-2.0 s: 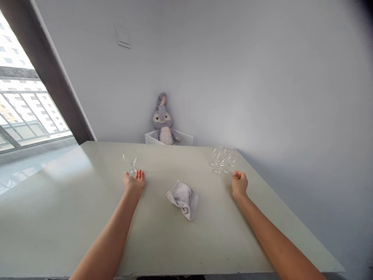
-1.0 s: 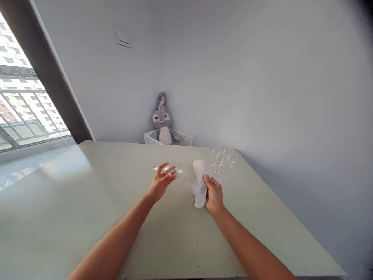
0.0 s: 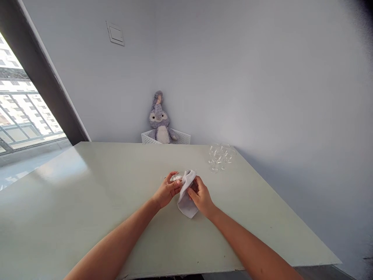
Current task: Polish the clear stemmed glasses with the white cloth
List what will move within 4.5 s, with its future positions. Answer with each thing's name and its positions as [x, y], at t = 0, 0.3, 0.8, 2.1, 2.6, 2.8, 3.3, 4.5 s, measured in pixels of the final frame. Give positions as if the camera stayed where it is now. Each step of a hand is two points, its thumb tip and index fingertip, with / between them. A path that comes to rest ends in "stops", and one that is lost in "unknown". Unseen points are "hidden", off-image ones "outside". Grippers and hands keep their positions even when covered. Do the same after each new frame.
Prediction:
white cloth: [187, 195] [185, 195] [193, 191] [186, 199] [183, 199] [186, 199] [183, 199] [194, 182]
clear stemmed glass: [175, 180] [177, 180] [177, 178] [178, 180] [180, 180] [180, 180] [180, 182] [183, 183]
left hand: [179, 181]/[178, 174] [179, 179]/[180, 177] [180, 181]/[177, 173] [185, 186]/[184, 172] [179, 178]/[184, 174] [182, 181]/[186, 175] [180, 180]/[185, 176] [180, 185]/[181, 178]
right hand: [188, 188]/[188, 179] [189, 189]/[184, 181] [197, 185]/[196, 182] [184, 192]/[181, 189] [184, 195]/[181, 195] [188, 187]/[184, 191] [186, 191]/[182, 193] [194, 187]/[191, 188]

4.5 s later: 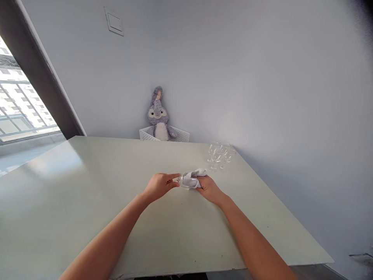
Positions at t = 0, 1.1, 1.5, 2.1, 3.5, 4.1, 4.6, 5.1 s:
white cloth: [193, 180] [192, 176] [189, 182] [184, 184] [176, 202] [176, 202] [172, 201] [212, 200]
clear stemmed glass: [182, 181] [182, 171] [185, 170] [160, 160] [223, 169] [224, 166] [221, 164] [221, 164]
left hand: [179, 183]/[180, 176] [181, 179]/[180, 171] [173, 174]/[187, 178] [167, 166]/[171, 172] [182, 182]/[182, 171] [175, 186]/[175, 176] [174, 187]/[176, 178] [177, 185]/[180, 179]
right hand: [194, 185]/[190, 186] [205, 177]/[194, 172] [184, 196]/[176, 184] [199, 176]/[199, 189] [215, 177]/[214, 182] [222, 174]/[222, 178] [175, 219]/[181, 217] [216, 171]/[211, 173]

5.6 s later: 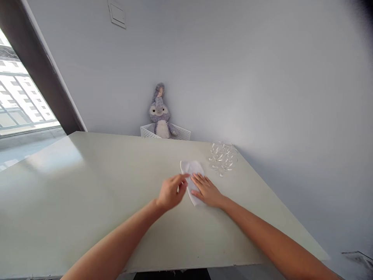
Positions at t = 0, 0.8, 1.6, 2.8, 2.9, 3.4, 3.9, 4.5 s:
white cloth: [194, 180] hidden [199, 217] stops
clear stemmed glass: [224, 164] [224, 164] [227, 163] [136, 159] [125, 157] [119, 158] stops
clear stemmed glass: [214, 157] [214, 157] [214, 157] [214, 158] [213, 158] [183, 159] [157, 158] [144, 152]
clear stemmed glass: hidden hidden hidden hidden hidden [225, 157] [218, 156] [197, 156]
left hand: [184, 184]/[190, 178] [177, 179]/[182, 174] [187, 189]/[187, 191] [143, 163]/[137, 158] [133, 162]/[126, 158] [125, 165]/[115, 162] [161, 169]/[149, 158] [149, 156]/[149, 156]

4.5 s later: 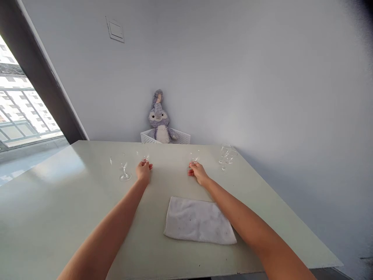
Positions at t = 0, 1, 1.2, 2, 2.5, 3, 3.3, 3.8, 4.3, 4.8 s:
clear stemmed glass: [143, 158] [129, 159] stops
clear stemmed glass: [195, 160] [155, 173] [138, 179] [138, 179] [131, 180] [128, 176] stops
clear stemmed glass: [226, 159] [226, 159] [226, 159] [220, 161] [181, 165] [142, 158] stops
clear stemmed glass: [228, 153] [228, 153] [228, 153] [228, 153] [228, 153] [228, 153] [224, 155] [209, 154] [157, 163] [143, 166]
left hand: [149, 162]/[149, 161] [182, 195]/[182, 187] [178, 196]/[178, 188] [173, 186]/[173, 179] [151, 175]/[147, 173] [150, 177]/[147, 173] [153, 177]/[149, 174] [154, 179]/[150, 174] [152, 182]/[152, 176] [133, 183]/[128, 183]

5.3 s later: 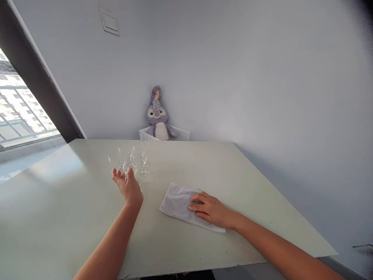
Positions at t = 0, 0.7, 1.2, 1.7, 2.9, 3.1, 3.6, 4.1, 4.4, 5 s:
white cloth: [188, 207] [197, 153] [239, 161] [196, 172] [157, 175] [153, 174] [172, 174] [214, 170] [194, 188] [187, 189]
clear stemmed glass: [126, 170] [126, 170] [126, 170] [126, 170] [126, 171] [126, 171] [138, 169] [174, 165] [176, 169] [181, 171]
left hand: [130, 169]/[116, 169] [136, 175]/[116, 168] [122, 173]/[113, 170] [126, 177]/[126, 178] [126, 177]/[129, 174] [127, 177]/[130, 174] [136, 172]/[144, 172] [168, 161]/[171, 163] [175, 168]/[175, 165] [184, 180]/[184, 168]
right hand: [197, 213]/[188, 209] [198, 158]/[197, 153] [237, 163]/[239, 161] [190, 177]/[193, 173] [148, 179]/[152, 176] [147, 180]/[148, 176] [167, 178]/[168, 176] [213, 160]/[206, 162] [191, 177]/[184, 169] [191, 178]/[186, 184]

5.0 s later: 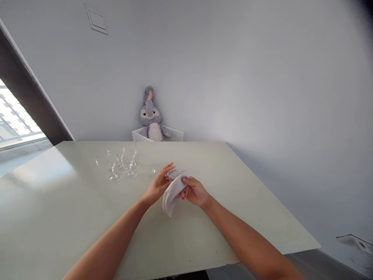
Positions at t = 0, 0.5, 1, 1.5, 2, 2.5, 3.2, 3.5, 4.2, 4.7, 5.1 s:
white cloth: [174, 192] [176, 191] [176, 190] [185, 187] [183, 185] [172, 192] [178, 187] [184, 173] [186, 174] [176, 178] [180, 189]
clear stemmed glass: [170, 173] [170, 174] [171, 174] [172, 174] [171, 174] [169, 176] [173, 174] [171, 173] [178, 179] [176, 171] [182, 169]
right hand: [181, 180]/[177, 185] [181, 179]/[176, 186] [180, 181]/[175, 184] [185, 175]/[180, 180] [186, 175]/[181, 180] [179, 183]/[175, 187] [179, 186]/[177, 185] [188, 178]/[182, 170] [187, 172]/[182, 170] [183, 175]/[177, 175] [178, 180]/[176, 182]

